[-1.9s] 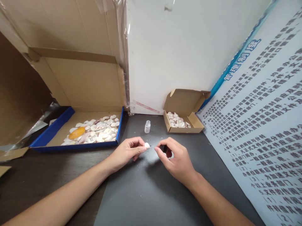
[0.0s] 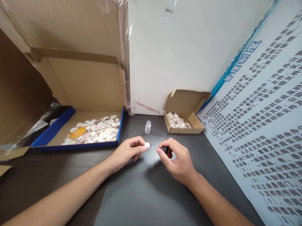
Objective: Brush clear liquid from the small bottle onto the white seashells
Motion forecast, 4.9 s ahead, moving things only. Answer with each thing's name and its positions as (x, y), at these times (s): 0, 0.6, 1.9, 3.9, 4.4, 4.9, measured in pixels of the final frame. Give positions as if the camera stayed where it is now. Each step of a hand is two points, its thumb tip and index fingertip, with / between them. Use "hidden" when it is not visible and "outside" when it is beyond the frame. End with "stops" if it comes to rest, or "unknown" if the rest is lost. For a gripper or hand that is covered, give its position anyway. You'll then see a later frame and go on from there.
small white seashell: (148, 145) (147, 144) (148, 146) (150, 158) stops
black bottle cap with brush: (165, 150) (164, 147) (164, 150) (154, 150) stops
left hand: (149, 147)/(144, 150) (148, 145)/(144, 148) (149, 146)/(145, 150) (150, 159)/(149, 160) stops

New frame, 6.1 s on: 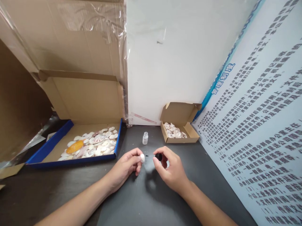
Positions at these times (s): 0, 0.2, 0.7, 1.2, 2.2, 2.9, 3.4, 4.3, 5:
small white seashell: (142, 158) (143, 158) (142, 158) (143, 162) (145, 162) (150, 175) stops
black bottle cap with brush: (159, 157) (159, 159) (162, 155) (161, 158) (161, 161) (154, 164) (151, 166) stops
left hand: (145, 157)/(142, 160) (145, 158)/(142, 160) (147, 158)/(143, 161) (148, 160)/(143, 165) (149, 162)/(143, 166) (150, 180)/(149, 177) (148, 176)/(147, 173) (148, 177)/(147, 175) (148, 179)/(147, 177)
right hand: (157, 159)/(155, 157) (157, 160)/(155, 157) (158, 158)/(160, 156) (158, 160)/(160, 158) (158, 163)/(159, 161) (151, 167)/(153, 163) (152, 178)/(150, 166) unknown

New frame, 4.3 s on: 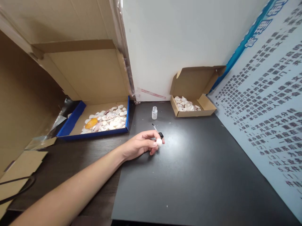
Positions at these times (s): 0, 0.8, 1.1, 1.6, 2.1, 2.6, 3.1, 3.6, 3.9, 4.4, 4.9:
small white seashell: (159, 143) (158, 144) (159, 144) (159, 143) (159, 147) (159, 142) (156, 135) (156, 134) (156, 134) (157, 135) (151, 128)
black bottle cap with brush: (160, 136) (160, 136) (160, 136) (160, 136) (162, 138) (162, 134) (172, 129) (173, 130) (173, 130) (174, 133) (176, 133)
left hand: (158, 146)/(157, 144) (158, 147)/(158, 145) (160, 148)/(158, 146) (159, 147)/(158, 146) (160, 149)/(158, 148) (161, 144)/(158, 145) (159, 135)/(156, 137) (157, 134)/(155, 136) (159, 133)/(155, 137) (160, 133)/(154, 138) (155, 127)/(150, 132)

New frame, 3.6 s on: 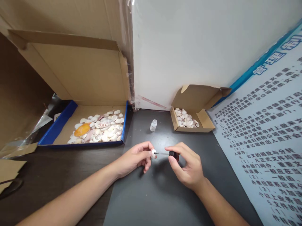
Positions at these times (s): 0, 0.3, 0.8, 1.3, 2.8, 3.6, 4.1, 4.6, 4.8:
small white seashell: (153, 153) (153, 153) (154, 155) (149, 145) (152, 149) (152, 150) (153, 151) (154, 153) (155, 153)
black bottle cap with brush: (173, 154) (173, 155) (174, 157) (175, 157) (172, 155) (174, 157) (174, 157) (173, 160) (174, 161)
left hand: (155, 154)/(152, 154) (157, 154)/(152, 155) (158, 155)/(151, 157) (153, 145)/(147, 149) (156, 149)/(151, 150) (155, 153)/(150, 151) (156, 153)/(152, 152) (158, 154)/(153, 154) (159, 155)/(154, 155)
right hand: (171, 155)/(166, 150) (172, 157)/(168, 152) (171, 159)/(167, 155) (173, 158)/(169, 155) (170, 157)/(168, 155) (170, 159)/(172, 156) (170, 159)/(171, 156) (169, 162)/(170, 157) (169, 163)/(170, 159)

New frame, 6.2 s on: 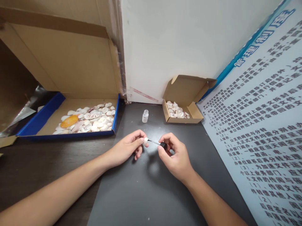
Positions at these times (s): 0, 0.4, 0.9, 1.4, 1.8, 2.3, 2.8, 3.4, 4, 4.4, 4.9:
black bottle cap with brush: (163, 146) (164, 146) (162, 147) (161, 145) (160, 144) stops
right hand: (160, 148)/(161, 145) (159, 148)/(160, 146) (158, 150)/(159, 147) (157, 148)/(163, 145) (159, 147)/(161, 145) (158, 144)/(158, 143) (162, 142)/(159, 142) (161, 143)/(158, 141) stops

